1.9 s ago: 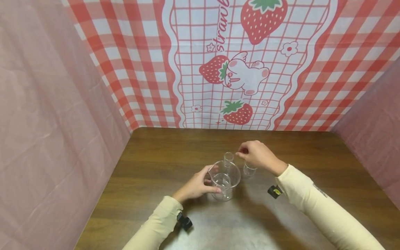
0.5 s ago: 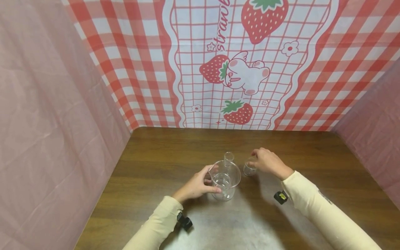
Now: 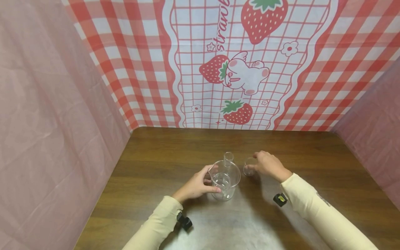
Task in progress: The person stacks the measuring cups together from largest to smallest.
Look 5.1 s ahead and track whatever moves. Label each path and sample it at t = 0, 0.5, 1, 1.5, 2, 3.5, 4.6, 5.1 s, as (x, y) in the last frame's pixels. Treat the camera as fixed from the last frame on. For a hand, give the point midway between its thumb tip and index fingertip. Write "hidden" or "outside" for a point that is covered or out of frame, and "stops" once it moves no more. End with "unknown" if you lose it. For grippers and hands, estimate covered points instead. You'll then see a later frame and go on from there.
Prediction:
medium clear glass measuring cup: (250, 167) (251, 166) (251, 166) (251, 166) (252, 165) (252, 158) (249, 154) (246, 155)
right hand: (252, 162) (254, 163) (253, 161) (254, 162) (254, 160) (255, 154) (251, 150) (248, 150)

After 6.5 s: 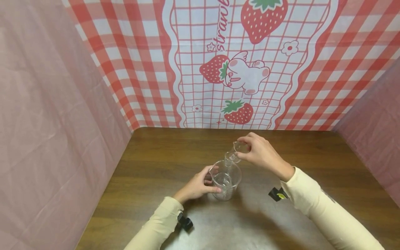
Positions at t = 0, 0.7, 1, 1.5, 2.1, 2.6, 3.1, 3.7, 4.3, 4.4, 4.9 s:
medium clear glass measuring cup: (238, 152) (234, 155) (232, 157) (229, 162) (227, 169) (225, 173) (224, 176) (223, 178) stops
right hand: (240, 148) (236, 151) (234, 153) (231, 158) (227, 165) (225, 170) (223, 173) (222, 175) stops

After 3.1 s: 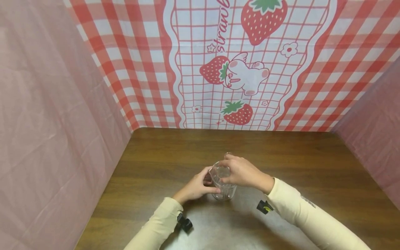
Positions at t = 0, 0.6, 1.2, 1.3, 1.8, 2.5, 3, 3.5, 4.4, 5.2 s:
right hand: (223, 174) (222, 175) (221, 177) (220, 177) (220, 177) (222, 179) (222, 178) (221, 178) (220, 171) (234, 155)

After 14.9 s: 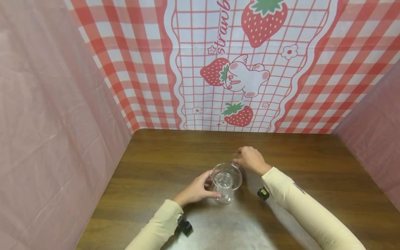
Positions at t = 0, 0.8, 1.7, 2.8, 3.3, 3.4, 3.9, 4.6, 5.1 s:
small clear glass measuring cup: (237, 160) (236, 159) (235, 155) (235, 153) (235, 153) (234, 154) (232, 155) (228, 162) (226, 171)
right hand: (239, 156) (238, 155) (237, 151) (237, 151) (237, 151) (237, 150) (234, 152) (230, 160) (227, 167)

